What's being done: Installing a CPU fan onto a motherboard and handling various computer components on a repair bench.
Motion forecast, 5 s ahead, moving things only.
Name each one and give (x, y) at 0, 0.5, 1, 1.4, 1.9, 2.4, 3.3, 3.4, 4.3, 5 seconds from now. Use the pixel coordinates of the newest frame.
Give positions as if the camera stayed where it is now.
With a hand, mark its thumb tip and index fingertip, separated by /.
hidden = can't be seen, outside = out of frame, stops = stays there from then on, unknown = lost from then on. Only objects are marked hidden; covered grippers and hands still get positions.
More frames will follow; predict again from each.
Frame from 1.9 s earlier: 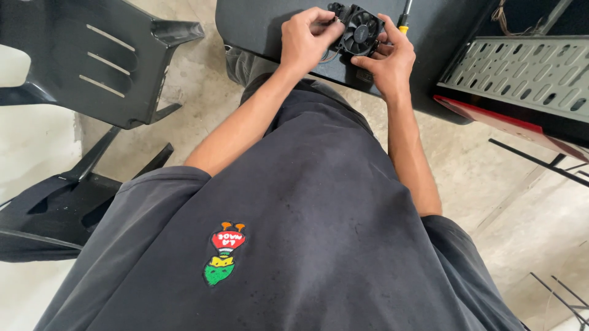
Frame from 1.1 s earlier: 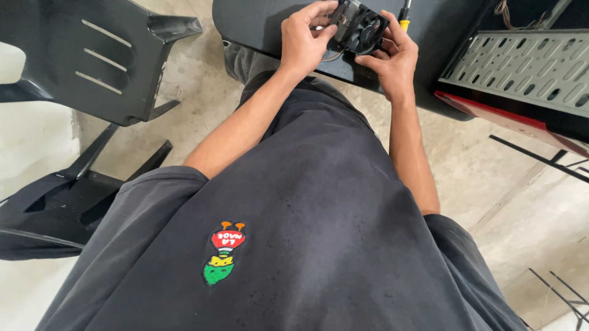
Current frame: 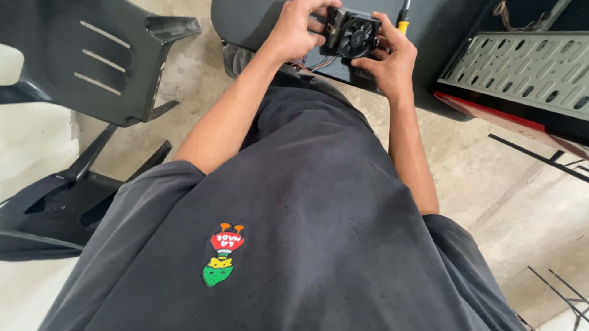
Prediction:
black CPU cooler fan with heatsink: (352, 34) (357, 31) (340, 18) (334, 18) (331, 14) (332, 13) (336, 11) (337, 12) outside outside
left hand: (323, 36)/(339, 5) (336, 28)/(330, 3) (320, 15)/(317, 3) (322, 22)/outside (318, 13)/outside outside (312, 2)/outside (313, 1)/outside outside outside
right hand: (352, 61)/(373, 15) (353, 58)/(376, 14) (346, 37)/(373, 6) (351, 32)/(375, 22) (349, 43)/(370, 18) (353, 36)/(371, 15) (368, 18)/(377, 21) (369, 18)/(378, 21) (359, 14)/(378, 0) outside

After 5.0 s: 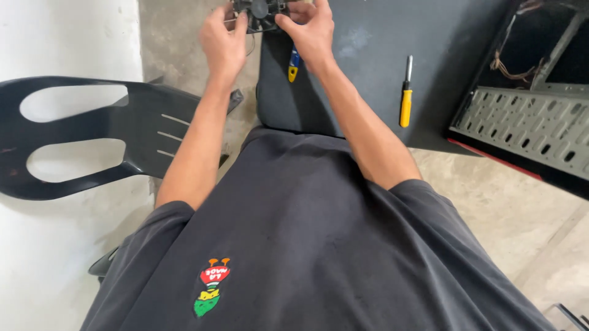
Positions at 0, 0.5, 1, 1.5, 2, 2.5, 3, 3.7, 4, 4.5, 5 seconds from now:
black CPU cooler fan with heatsink: (260, 12) (308, 9) (288, 9) (300, 2) outside outside outside stops
paintbrush with blue and yellow handle: (294, 61) (294, 61) (294, 61) (294, 61) (294, 61) outside (399, 9) outside (460, 11) stops
left hand: (246, 13)/(242, 9) (291, 7)/(287, 4) (271, 10)/outside (285, 2)/outside outside outside outside (359, 76)/(368, 57) (359, 66)/(366, 54) stops
right hand: (281, 18)/outside (320, 18)/(340, 8) (300, 11)/(318, 3) (312, 8)/(327, 6) (317, 1)/outside outside (410, 21)/(407, 10) outside outside unknown

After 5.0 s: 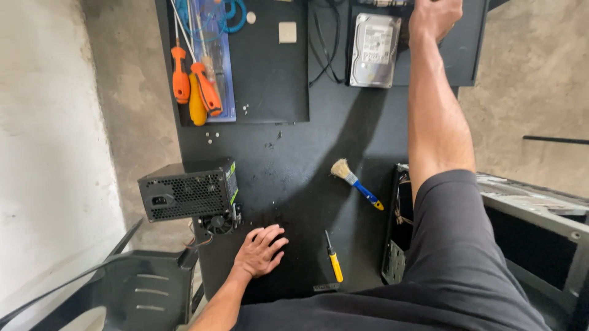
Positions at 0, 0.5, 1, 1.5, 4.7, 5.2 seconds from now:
motherboard: (387, 3) (408, 6) (365, 119) (320, 240) (266, 262) (262, 264)
metal cooler backplate: (423, 40) (423, 40) hidden hidden hidden (316, 258)
left hand: (283, 251)/(286, 240) (282, 258)/(285, 245) (284, 251)/(285, 238) (258, 269)/(287, 265) (238, 274)/(222, 265) (239, 272)/(219, 262)

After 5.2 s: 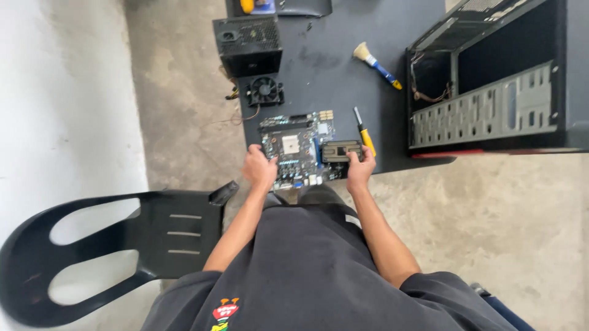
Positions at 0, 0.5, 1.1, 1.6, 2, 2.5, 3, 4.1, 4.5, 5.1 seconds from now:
motherboard: (296, 150) (300, 157) (297, 148) (311, 146) (333, 142) (346, 144) (345, 144) (326, 155) (296, 165) (271, 163)
metal cooler backplate: (341, 151) (343, 158) (379, 161) hidden hidden hidden hidden hidden hidden hidden
left hand: (276, 160)/(258, 149) (279, 172)/(268, 160) (273, 171)/(261, 164) (276, 179)/(247, 157) (290, 183)/(256, 156) (298, 179)/(270, 150) (298, 178)/(283, 156) (291, 184)/(288, 163) (269, 191)/(262, 170) (246, 164)/(244, 162)
right hand: (348, 152)/(355, 147) (350, 158)/(357, 153) (383, 163)/(390, 159) (343, 162)/(344, 161) (332, 157)/(331, 157) (358, 166)/(350, 166) (370, 169)/(356, 169) (347, 138)/(320, 138) (331, 149)/(315, 153) (287, 157)/(292, 151)

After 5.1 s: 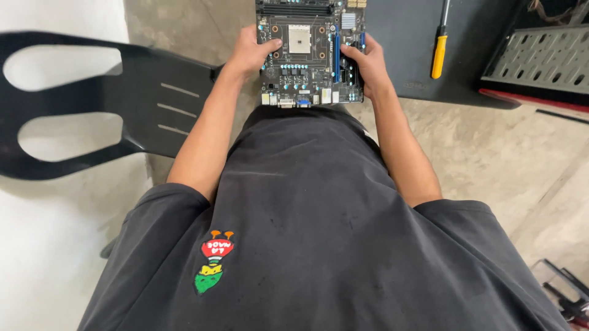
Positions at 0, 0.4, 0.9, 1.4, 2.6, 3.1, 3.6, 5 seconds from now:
motherboard: (311, 49) (315, 41) (328, 40) (370, 32) stops
left hand: (281, 41)/(278, 37) (286, 29)/(280, 27) (303, 30)/(272, 3) (336, 22)/(309, 4) (344, 34)/(311, 2) (346, 35)/outside (339, 36)/(306, 5) (360, 16)/(382, 7)
right hand: (341, 46)/(347, 39) (346, 38)/(347, 19) (354, 40)/(343, 32) (383, 47)/(377, 32) outside unknown

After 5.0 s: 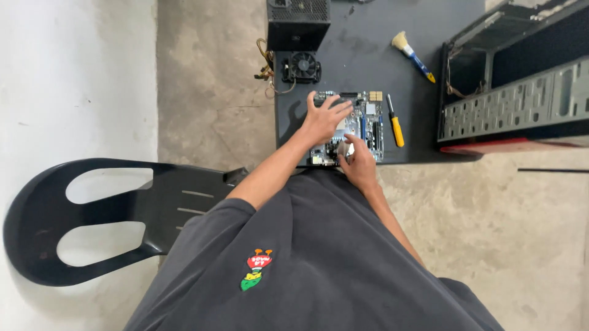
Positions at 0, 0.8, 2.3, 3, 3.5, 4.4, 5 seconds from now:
square silver CPU chip: (344, 148) (352, 154) (339, 119) stops
left hand: (338, 117)/(352, 110) (350, 113)/(346, 105) (331, 102)/(334, 105) (334, 131)/(334, 110) (334, 129)/(333, 109) (332, 129)/(331, 110) (331, 110)/(330, 99)
right hand: (342, 156)/(345, 134) (348, 163)/(351, 144) (340, 126)/(341, 106) (355, 104)/(351, 101) (351, 119)/(348, 118) (345, 130)/(344, 131) (350, 118)/(348, 119)

